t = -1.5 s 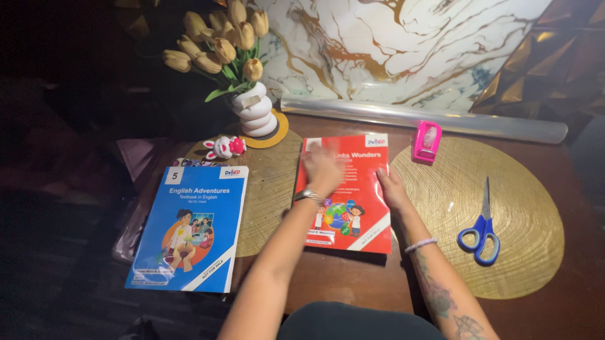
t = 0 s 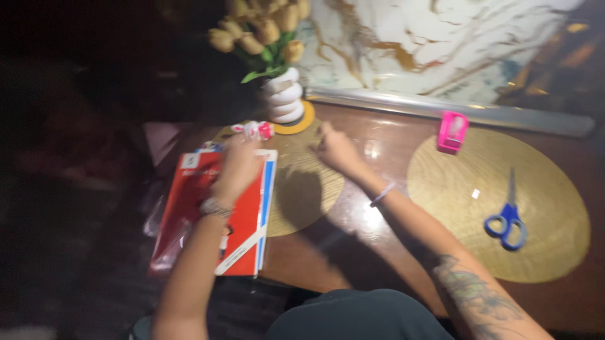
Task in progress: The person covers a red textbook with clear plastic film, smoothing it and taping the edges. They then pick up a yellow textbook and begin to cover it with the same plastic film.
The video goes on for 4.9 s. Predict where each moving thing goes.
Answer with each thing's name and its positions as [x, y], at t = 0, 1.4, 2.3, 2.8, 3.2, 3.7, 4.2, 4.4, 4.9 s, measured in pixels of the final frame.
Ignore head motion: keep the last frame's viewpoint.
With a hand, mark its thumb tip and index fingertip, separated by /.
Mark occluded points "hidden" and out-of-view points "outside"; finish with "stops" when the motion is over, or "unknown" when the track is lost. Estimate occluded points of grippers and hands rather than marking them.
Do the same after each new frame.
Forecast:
pink tape dispenser: [453, 131] [409, 139] [219, 193] [219, 193] hidden hidden hidden hidden hidden
English textbook with purple band: hidden hidden hidden [526, 288] outside outside outside outside outside
left hand: [261, 158]/[259, 149] [404, 160]/[394, 156] [313, 183]/[267, 145] [447, 215]/[500, 180] [504, 251]/[573, 256] [525, 315]/[601, 313] [530, 330]/[604, 336] [536, 328]/[602, 339] outside/[585, 319]
right hand: [308, 147]/[321, 134] [418, 155]/[431, 142] [380, 171]/[391, 150] [504, 209]/[525, 189] [509, 329]/[531, 335] outside outside outside outside

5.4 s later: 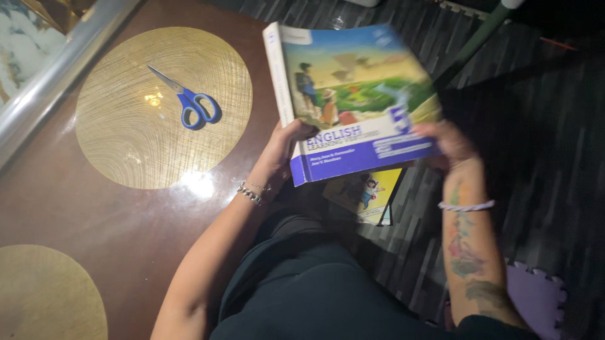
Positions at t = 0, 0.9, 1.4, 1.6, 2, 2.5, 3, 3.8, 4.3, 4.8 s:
English textbook with purple band: [352, 104] [346, 112] [345, 144] [351, 160] [355, 155] [345, 180] [361, 152] [384, 172] [380, 197] hidden
yellow textbook: [371, 194] [400, 173] [414, 160] [445, 143] [489, 121] [284, 80] [264, 98] [264, 98] [264, 98] [260, 112]
left hand: [304, 124]/[311, 115] [313, 139]/[311, 117] [328, 153]/[324, 129] [331, 157]/[324, 147] [333, 163]/[317, 136] [321, 171]/[314, 141] [330, 150]/[327, 142] [333, 165]/[343, 153] [296, 144]/[297, 119] [260, 146]/[259, 125]
right hand: [419, 130]/[404, 118] [368, 211]/[372, 212] [427, 171]/[420, 169] [458, 165]/[455, 161] [531, 160]/[523, 135] [334, 105]/[318, 98] [375, 122]/[389, 116] [391, 172]/[394, 167] [386, 201]/[382, 192] [282, 75]/[256, 78]

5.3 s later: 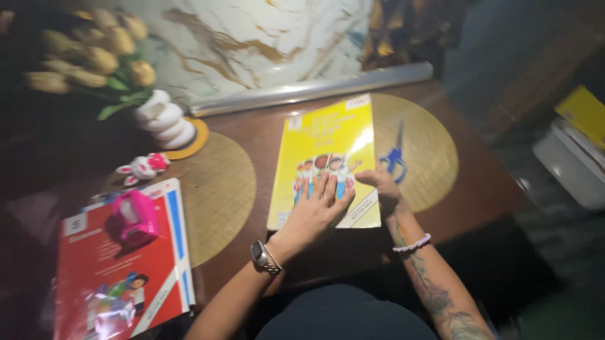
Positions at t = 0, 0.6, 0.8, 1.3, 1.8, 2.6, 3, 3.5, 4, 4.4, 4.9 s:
yellow textbook: [326, 164] [291, 179] [292, 183] stops
roll of clear plastic film: [314, 92] [314, 92] [314, 92] [314, 92] [328, 91] [341, 106] [326, 120] [330, 125] [337, 121] [361, 135] [355, 155]
left hand: [334, 215]/[352, 188] [314, 238]/[323, 197] [317, 232]/[321, 197] [304, 178]/[295, 156] [307, 179]/[298, 158] [299, 180]/[290, 161] [272, 136]/[275, 133] [275, 138]/[276, 137] [285, 139]/[286, 135] [287, 143]/[285, 137] [279, 155]/[279, 152]
right hand: [358, 176]/[349, 157] [323, 183]/[322, 176] [326, 186]/[336, 182] [320, 126]/[321, 115] [316, 101]/[307, 90] [329, 123]/[320, 99] [333, 134]/[318, 115] [327, 144]/[315, 121] [337, 137]/[325, 115] [342, 146]/[330, 120] [331, 156]/[327, 141]

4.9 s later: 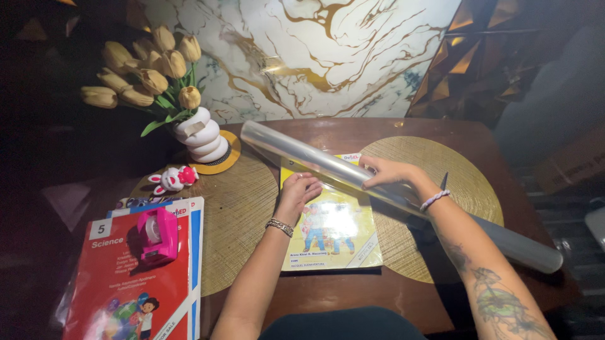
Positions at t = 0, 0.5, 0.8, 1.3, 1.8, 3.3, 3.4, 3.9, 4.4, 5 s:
yellow textbook: [329, 212] [329, 212] [329, 212] [329, 212] [329, 212] [302, 233] stops
roll of clear plastic film: [389, 191] [390, 188] [391, 177] [393, 168] [395, 160] [382, 213] [382, 214] [375, 208] stops
blue-handled scissors: [441, 191] [441, 191] [441, 191] [441, 191] [441, 191] [441, 191] [441, 191] [432, 213] [392, 171] [198, 234]
left hand: [310, 178]/[310, 175] [310, 182]/[309, 179] [311, 182]/[308, 181] [312, 184]/[310, 182] [301, 193]/[281, 180] [317, 203]/[309, 183] [343, 203]/[331, 175] [347, 206]/[335, 175] [347, 211]/[335, 180] [338, 229]/[336, 198]
right hand: [364, 188]/[361, 172] [367, 182]/[367, 160] [374, 172]/[372, 164] [373, 168]/[383, 157] [373, 172]/[386, 154] [360, 208]/[378, 193] [357, 208]/[373, 188] [434, 197]/[435, 189] [384, 170]/[380, 158] [200, 258]/[188, 258]

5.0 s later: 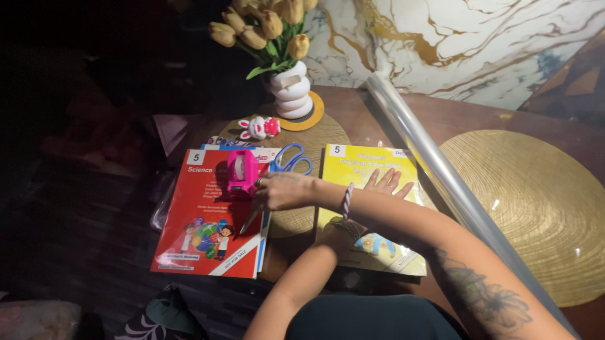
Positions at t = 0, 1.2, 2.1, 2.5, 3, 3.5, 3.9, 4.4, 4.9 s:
yellow textbook: [372, 208] [372, 208] [372, 208] [372, 213] [374, 219] [435, 154] [483, 152] [479, 185] [422, 189]
roll of clear plastic film: [456, 194] [453, 197] [521, 228] [526, 237] stops
blue-handled scissors: [274, 184] [258, 192] stops
left hand: [405, 215]/[411, 182] [403, 196]/[404, 183] [442, 220]/[445, 194] [330, 180]/[311, 161] [336, 191]/[327, 176] [352, 139]/[335, 116] [395, 150]/[388, 128] [416, 187]/[425, 189] [404, 201]/[407, 186]
right hand: [268, 206]/[258, 204] [434, 198]/[434, 178] [502, 228]/[503, 194] [458, 218]/[462, 194] [406, 212]/[412, 191] [401, 234]/[394, 212] [542, 193]/[502, 170] [518, 214]/[507, 184] [454, 250]/[443, 217]

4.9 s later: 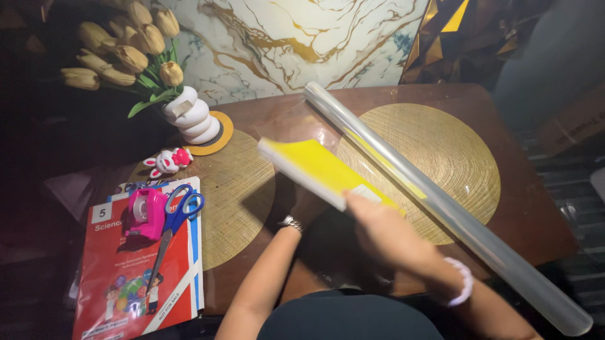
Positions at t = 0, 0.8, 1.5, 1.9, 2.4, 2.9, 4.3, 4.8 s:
yellow textbook: [326, 175] [327, 178] [325, 184] [327, 190] [326, 173] [322, 178] [321, 182] [315, 165]
roll of clear plastic film: [427, 194] [427, 194] [419, 188] [422, 189] [425, 186] [420, 179] [355, 115] [355, 115]
left hand: [333, 189]/[332, 175] [295, 205]/[296, 202] [310, 212]/[310, 191] [317, 198]/[284, 187] [302, 181]/[302, 189] [295, 193]/[291, 199] [327, 223]/[328, 222] [331, 216]/[338, 220]
right hand: [364, 221]/[346, 194] [362, 171]/[366, 157] [373, 166]/[391, 148] [377, 164]/[395, 156] [379, 162]/[380, 138] [373, 162]/[380, 140] [361, 206]/[344, 189] [352, 192]/[337, 173]

